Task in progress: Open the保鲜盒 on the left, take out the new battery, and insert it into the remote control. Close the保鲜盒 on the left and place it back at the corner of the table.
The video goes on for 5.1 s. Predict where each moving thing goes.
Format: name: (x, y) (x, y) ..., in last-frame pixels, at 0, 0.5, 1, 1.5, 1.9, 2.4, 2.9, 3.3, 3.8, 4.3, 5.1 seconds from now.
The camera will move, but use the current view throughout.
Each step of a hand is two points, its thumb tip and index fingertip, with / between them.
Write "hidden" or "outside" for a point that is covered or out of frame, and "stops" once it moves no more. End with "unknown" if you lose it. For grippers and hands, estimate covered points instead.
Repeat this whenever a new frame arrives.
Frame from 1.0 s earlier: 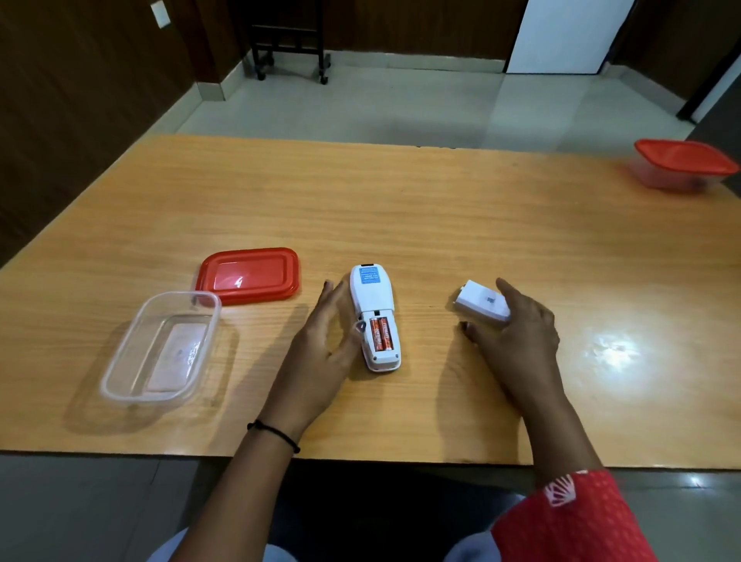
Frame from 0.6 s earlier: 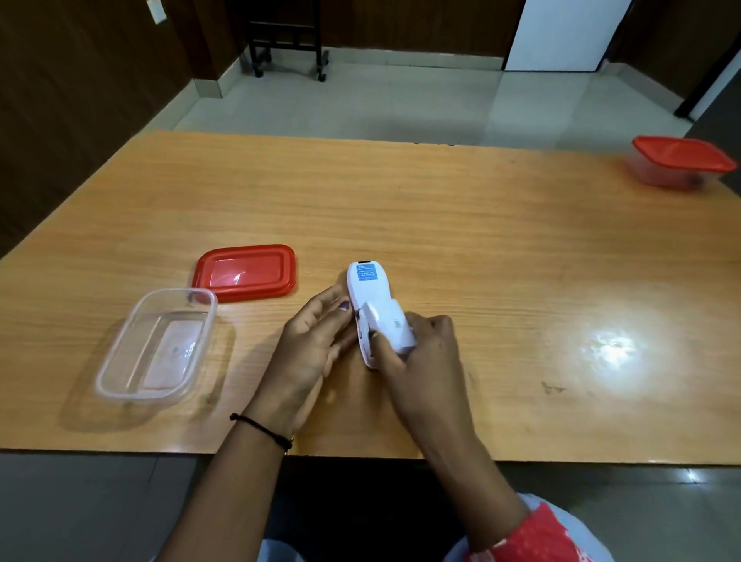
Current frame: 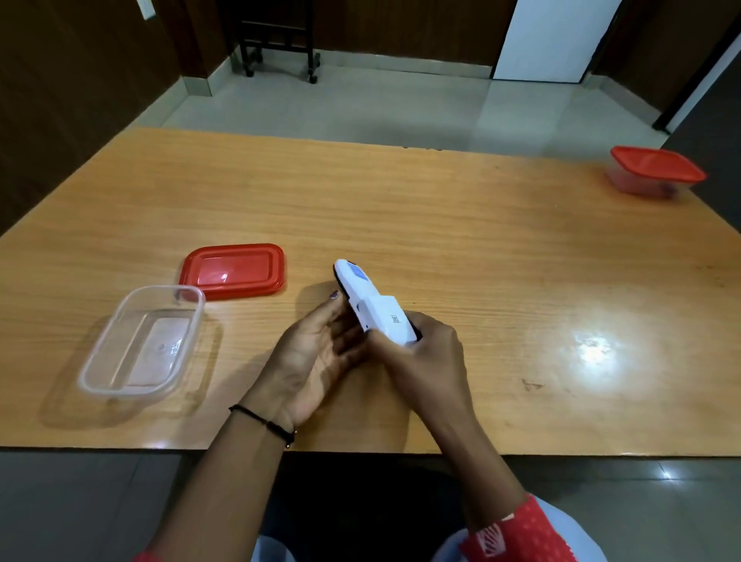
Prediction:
white remote control: (367, 300) (372, 288) (369, 278) (370, 281) (376, 282) (455, 271) (434, 287) stops
white battery cover: (388, 320) (402, 328) (391, 310) (388, 315) (392, 317) hidden hidden hidden hidden hidden hidden
red plastic lid: (233, 270) (233, 270) (233, 270) (233, 270) (233, 270) (233, 270) (233, 270) (233, 270) (218, 263) (239, 336) (229, 313)
clear plastic container: (144, 342) (144, 342) (144, 342) (144, 342) (144, 342) (144, 342) (144, 342) (144, 342) (140, 341) (209, 350) hidden
left hand: (343, 293)/(369, 295) (356, 289)/(377, 277) (387, 298)/(392, 270) (377, 289)/(384, 269) (380, 289)/(396, 270) (417, 304)/(412, 271) (421, 288)/(442, 285) (308, 275)/(311, 247) (95, 333)/(98, 322) (178, 324)/(186, 317) (195, 283)/(194, 282)
right hand: (369, 335)/(378, 340) (380, 348)/(396, 289) (382, 332)/(395, 281) (391, 323)/(393, 308) (399, 318)/(390, 314) (441, 293)/(465, 288) (418, 306)/(451, 276) (358, 291)/(383, 241) (226, 276)/(241, 263) (295, 300)/(281, 330) (286, 290)/(271, 292)

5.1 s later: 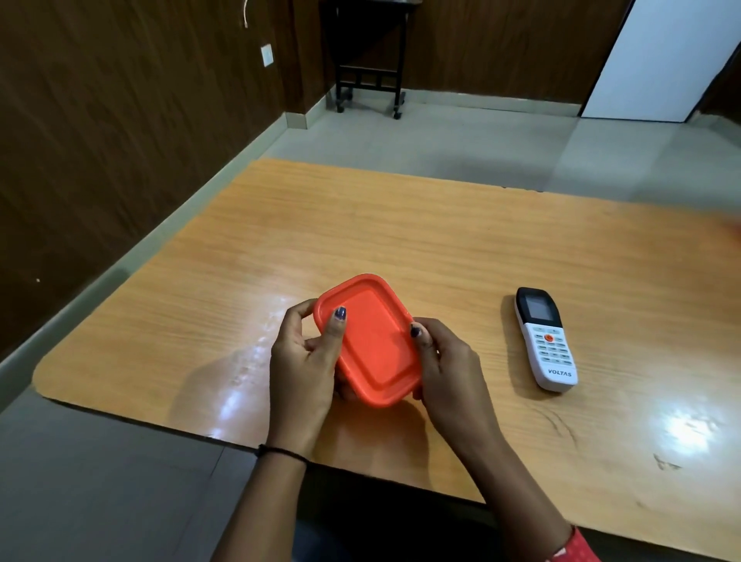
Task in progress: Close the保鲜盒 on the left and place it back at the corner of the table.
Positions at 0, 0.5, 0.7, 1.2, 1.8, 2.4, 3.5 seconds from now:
red plastic lid: (369, 340) (373, 328) (372, 367) (386, 355) (245, 402) (71, 348) (38, 402)
clear plastic container: hidden hidden hidden hidden hidden (74, 377) (44, 438)
left hand: (344, 308)/(339, 307) (347, 306)/(336, 300) (330, 298)/(353, 299) (335, 301)/(355, 308) (195, 334)/(216, 343) (44, 350)/(44, 337) (457, 399)/(464, 369)
right hand: (415, 323)/(396, 322) (427, 311)/(398, 319) (401, 334)/(386, 327) (453, 317)/(422, 365) (317, 363)/(305, 367) (130, 343)/(150, 348) (616, 418)/(605, 387)

